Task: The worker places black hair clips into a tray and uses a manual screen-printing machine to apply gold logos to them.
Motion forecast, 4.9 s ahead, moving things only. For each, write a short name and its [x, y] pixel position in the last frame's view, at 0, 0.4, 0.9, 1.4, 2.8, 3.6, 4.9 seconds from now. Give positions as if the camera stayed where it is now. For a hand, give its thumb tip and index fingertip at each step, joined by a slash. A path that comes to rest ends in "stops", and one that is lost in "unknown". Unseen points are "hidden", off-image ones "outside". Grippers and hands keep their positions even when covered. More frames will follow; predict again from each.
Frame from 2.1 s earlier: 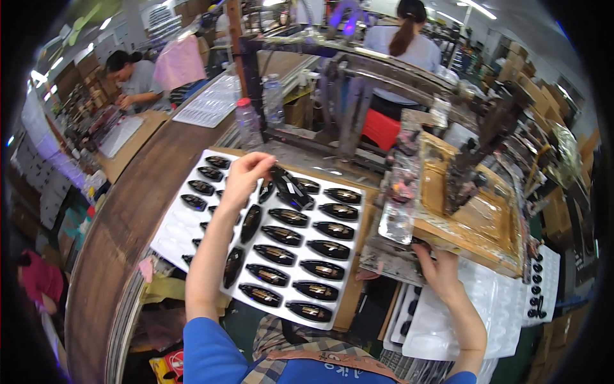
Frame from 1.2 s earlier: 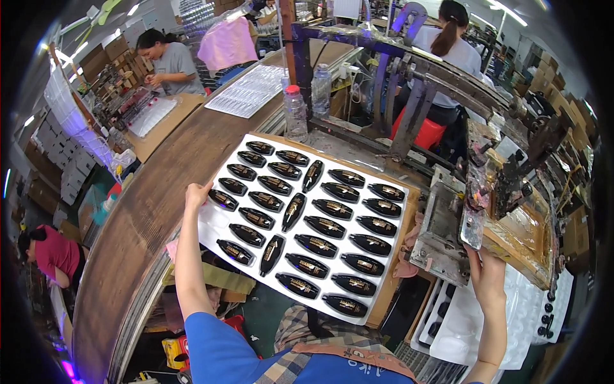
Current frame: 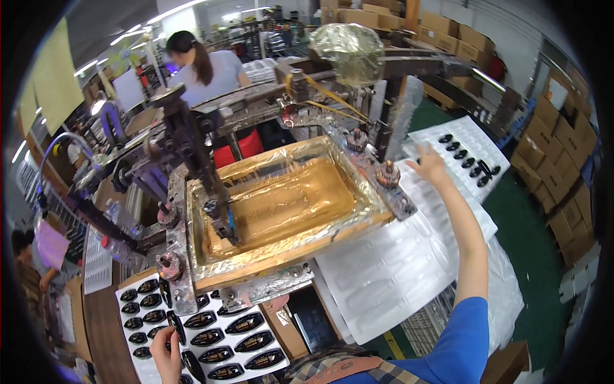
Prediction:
black oval hair clip: hidden hidden hidden [160, 314] [151, 366] stops
black oval hair clip: [420, 160] [430, 159] [386, 212] [283, 248] hidden [148, 336] outside
left hand: [175, 334]/[175, 331] [189, 299]/[185, 289] [222, 232]/[219, 217] [138, 308]/[135, 301] [220, 244]/[215, 233] [125, 328]/[127, 324] [133, 381]/[137, 381]
right hand: [409, 165]/[419, 147] [427, 159]/[430, 151] [366, 216]/[361, 192] [283, 268]/[275, 245] [395, 319]/[383, 309] [335, 374]/[322, 374] [302, 360]/[296, 359]

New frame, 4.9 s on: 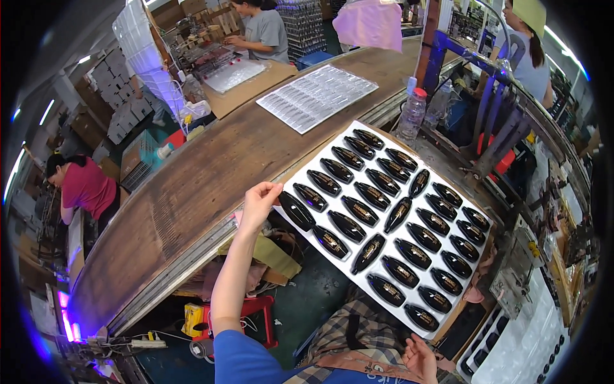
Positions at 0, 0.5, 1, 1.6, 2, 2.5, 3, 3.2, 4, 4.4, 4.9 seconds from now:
white tray of black hair clips: [389, 223] [389, 223] [389, 223] [391, 224] [347, 217] [266, 209] [215, 210] [191, 216] [176, 198] [175, 195] [170, 197]
black oval hair clip: [296, 210] [294, 206] [144, 258] stops
left hand: [280, 185]/[282, 189] [286, 181]/[276, 193] [283, 184]/[271, 192] [282, 185]/[288, 189] [234, 199]/[240, 199] [169, 213]/[174, 211] [144, 234]/[148, 232] [130, 251]/[134, 248] [140, 262]/[142, 259] [149, 263]/[152, 260] [144, 276]/[147, 275]
right hand: [421, 342]/[414, 335] [419, 340]/[411, 334] [437, 342]/[430, 335] [443, 328]/[438, 321] [427, 317]/[423, 306] [370, 282]/[362, 270] [304, 259]/[294, 248] [274, 248]/[264, 240] [253, 185]/[248, 185] [249, 187]/[251, 185] [314, 283]/[309, 282]

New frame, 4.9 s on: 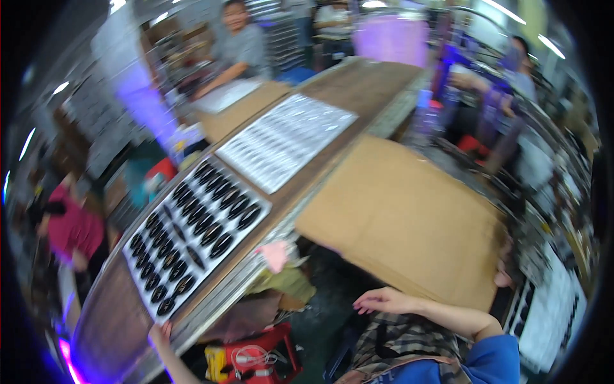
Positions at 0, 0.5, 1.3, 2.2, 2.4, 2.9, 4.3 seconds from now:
white tray of black hair clips: [187, 235] [218, 262] stops
left hand: [158, 321]/[161, 320] [154, 312]/[154, 311] [396, 324]/[396, 326] [434, 348]/[436, 339] [433, 350]/[434, 344] [447, 347]/[446, 345] [438, 344]/[427, 345]
right hand: [366, 303]/[357, 304] [388, 337]/[390, 344] [399, 327]/[394, 335] [418, 327]/[411, 339] [409, 329]/[404, 344] [432, 333]/[430, 344] [486, 307]/[488, 298]

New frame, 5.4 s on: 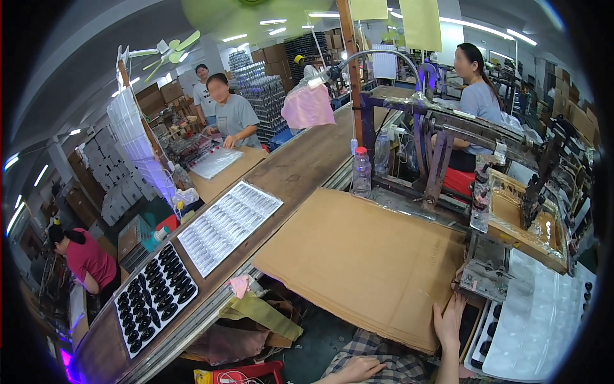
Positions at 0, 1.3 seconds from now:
left hand: [387, 367]/[388, 365] [418, 174]/[421, 167]
right hand: [438, 309]/[456, 291] [405, 380]/[410, 371]

